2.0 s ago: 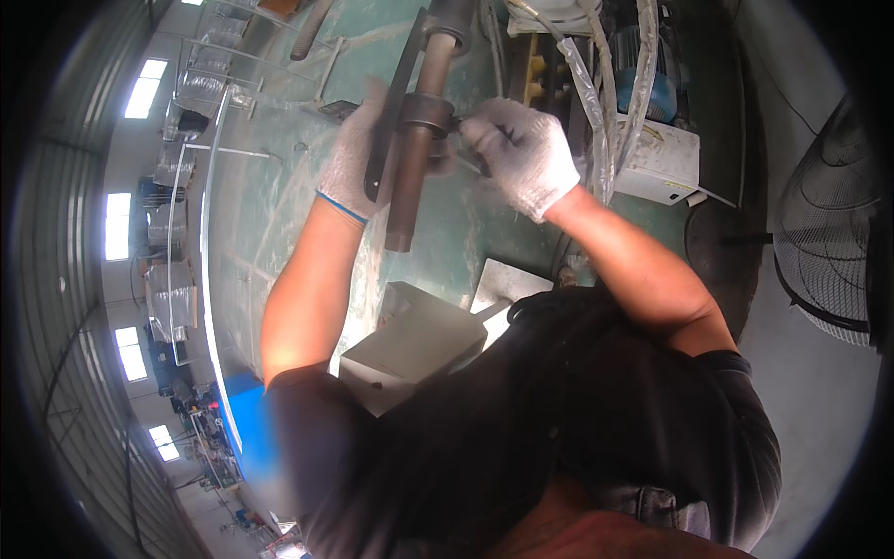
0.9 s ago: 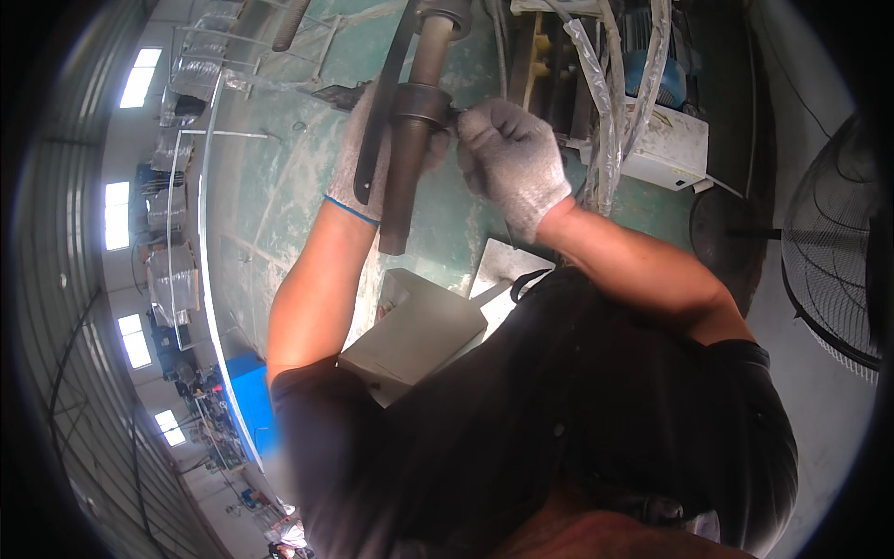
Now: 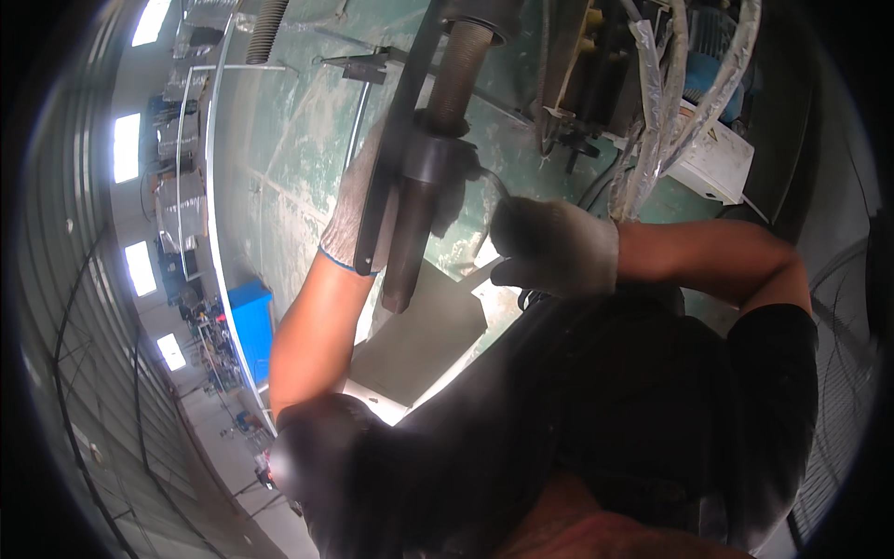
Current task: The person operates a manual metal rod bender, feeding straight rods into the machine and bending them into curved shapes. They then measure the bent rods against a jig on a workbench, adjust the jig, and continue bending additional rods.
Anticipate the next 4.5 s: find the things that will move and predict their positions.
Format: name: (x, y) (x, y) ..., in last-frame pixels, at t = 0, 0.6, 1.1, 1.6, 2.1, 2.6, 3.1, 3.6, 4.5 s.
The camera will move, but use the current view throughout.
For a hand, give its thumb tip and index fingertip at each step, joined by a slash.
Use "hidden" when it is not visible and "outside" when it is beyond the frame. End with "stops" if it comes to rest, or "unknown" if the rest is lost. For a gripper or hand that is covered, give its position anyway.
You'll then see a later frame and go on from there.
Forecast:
L-shaped metal hex key: (500, 196) (516, 205) (486, 188) (509, 223) (505, 117) (482, 143) (472, 150) (472, 141) (492, 157)
round threaded steel stop collar: (432, 158) (432, 158) (432, 158) (432, 158) (431, 162) (431, 162) (426, 161) (425, 159) (442, 140)
left hand: (422, 113)/(464, 128) (456, 170)/(456, 145) (459, 162)/(449, 146) (455, 168)/(458, 150) (451, 170)/(456, 147) (443, 180)/(433, 157) (418, 176)/(426, 157) (395, 159)/(420, 162) (353, 116)/(446, 111)
right hand: (502, 271)/(513, 244) (588, 176)/(554, 158) (497, 195)/(514, 179) (497, 191)/(513, 170) (521, 144)/(533, 140) (441, 192)/(454, 148) (443, 181)/(424, 159) (445, 180)/(414, 147) (488, 174)/(472, 157)

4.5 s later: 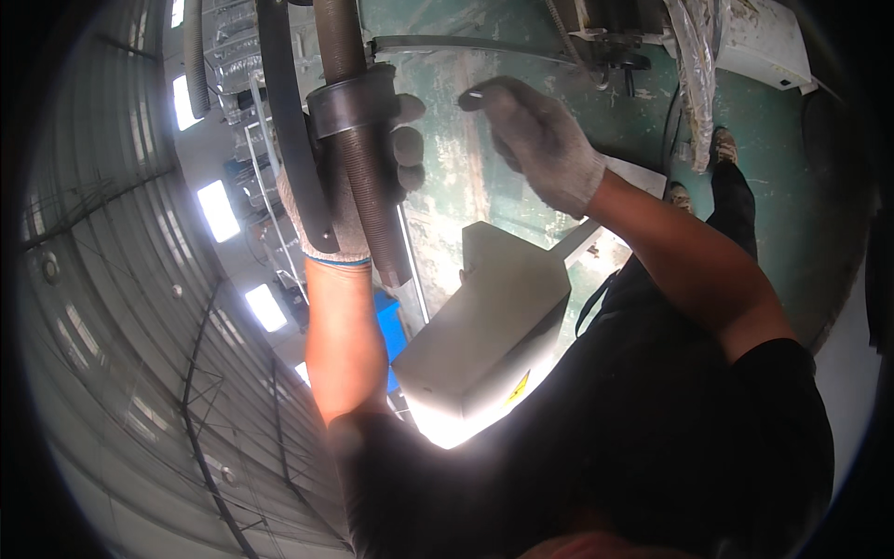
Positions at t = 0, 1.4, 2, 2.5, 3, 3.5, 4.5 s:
L-shaped metal hex key: (478, 95) (393, 105) (369, 104) (369, 117) (372, 83) hidden hidden
left hand: (287, 124)/(384, 73) (276, 137)/(269, 136) (275, 133)/(274, 125) (295, 143)/(288, 138) (345, 125)/(324, 106) (339, 110)/(340, 102) (359, 105)/(368, 86)
right hand: (473, 114)/(463, 105) (409, 112)/(404, 99) (389, 111)/(384, 96) (390, 119)/(383, 105) (382, 125)/(378, 104) (361, 100)/(361, 99) (416, 110)/(411, 108)

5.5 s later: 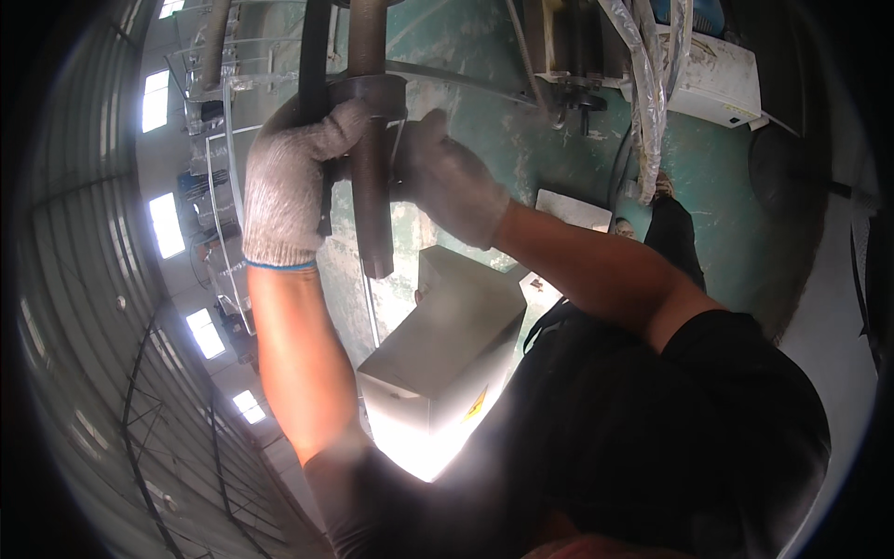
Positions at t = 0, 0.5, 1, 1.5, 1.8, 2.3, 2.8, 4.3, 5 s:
L-shaped metal hex key: (397, 144) (397, 133) (399, 129) (414, 124) (423, 121) (438, 116) (488, 148) hidden (370, 397)
left hand: (360, 107)/(357, 94) (370, 93)/(371, 88) (368, 93)/(371, 102) (379, 95)/(361, 93) (385, 92)/(364, 89) (397, 103)/(382, 112) (381, 103)/(365, 131) (511, 454)/(509, 453) (485, 446)/(484, 443)
right hand: (422, 109)/(369, 149) (431, 67)/(343, 101) (414, 56)/(343, 93) (396, 107)/(348, 132) (394, 120)/(350, 131) (437, 126)/(446, 168) (501, 179)/(495, 186) (636, 234)/(640, 234) (380, 400)/(374, 396)

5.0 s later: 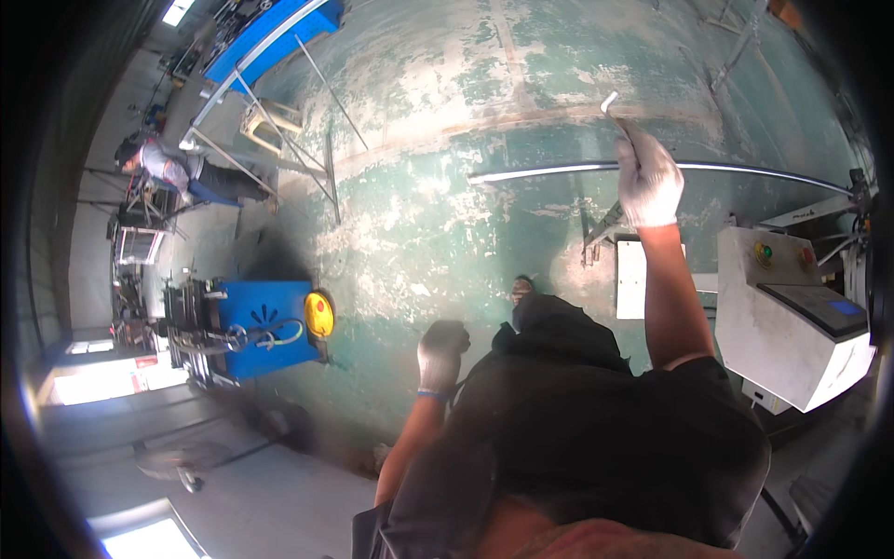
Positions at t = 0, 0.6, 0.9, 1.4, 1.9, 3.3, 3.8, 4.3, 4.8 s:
L-shaped metal hex key: (615, 115) (621, 131) (633, 136) (658, 83) (789, 84) hidden hidden hidden hidden
left hand: (461, 330)/(460, 322) (439, 167)/(441, 165) (453, 108)/(457, 107) (523, 66)/(524, 68) (649, 52)/(647, 56) (821, 121)/(820, 123) (844, 140)/(841, 140) unknown
right hand: (623, 142)/(625, 126) (623, 145)/(631, 145) (629, 147)/(640, 142) (659, 95)/(665, 100) (791, 96)/(794, 100) unknown

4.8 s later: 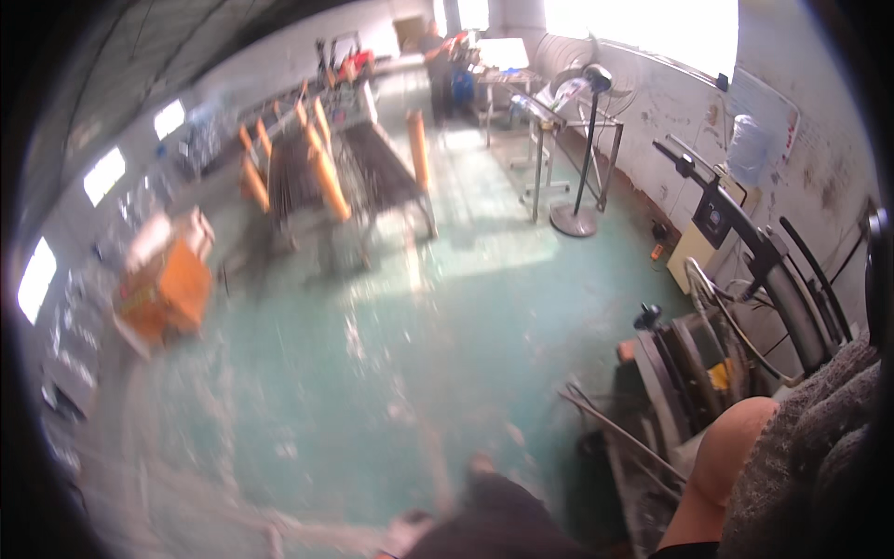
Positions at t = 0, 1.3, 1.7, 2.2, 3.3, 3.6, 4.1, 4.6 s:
bunch of long dark metal rods: hidden hidden hidden hidden (382, 174) (388, 192) (380, 191) (434, 193)
left hand: (437, 521)/(432, 516) (312, 164)/(310, 161) (310, 160)/(306, 164) (304, 164)/(301, 168) (328, 167)/(326, 166) (382, 190)/(382, 197) (390, 201)/(388, 201) (424, 117)/(432, 124)
right hand: (792, 401)/(796, 393) (413, 189)/(418, 185) (411, 207)/(423, 203) (409, 207)/(414, 211) (392, 203)/(403, 212) (398, 245)/(413, 251) (399, 305)/(401, 307) (458, 364)/(461, 362)

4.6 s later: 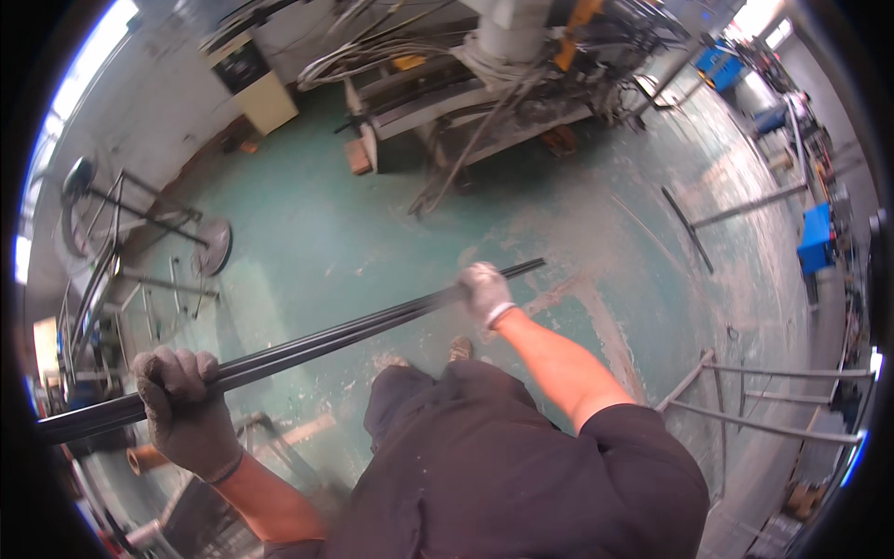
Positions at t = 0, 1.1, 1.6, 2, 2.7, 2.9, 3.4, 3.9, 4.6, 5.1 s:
bunch of long dark metal rods: (265, 363) (502, 47) (586, 51) (584, 40) (594, 46) (594, 46) (586, 48) (586, 47) (587, 47) (560, 53)
left hand: (132, 391)/(144, 370) outside outside/(465, 1) (451, 14)/(454, 9) (469, 47)/(467, 47) (474, 43)/(474, 42) (487, 45)/(488, 44) (476, 48)/(479, 46) (491, 45)/(487, 42) (447, 60)/(450, 56)
right hand: (470, 289)/(468, 285) (571, 150)/(580, 150) (651, 86)/(645, 78) (649, 58)/(642, 55) (648, 45)/(642, 44) (638, 43)/(635, 42) (627, 48)/(624, 47) (631, 44)/(629, 45) (643, 46)/(631, 46) (647, 118)/(641, 126)

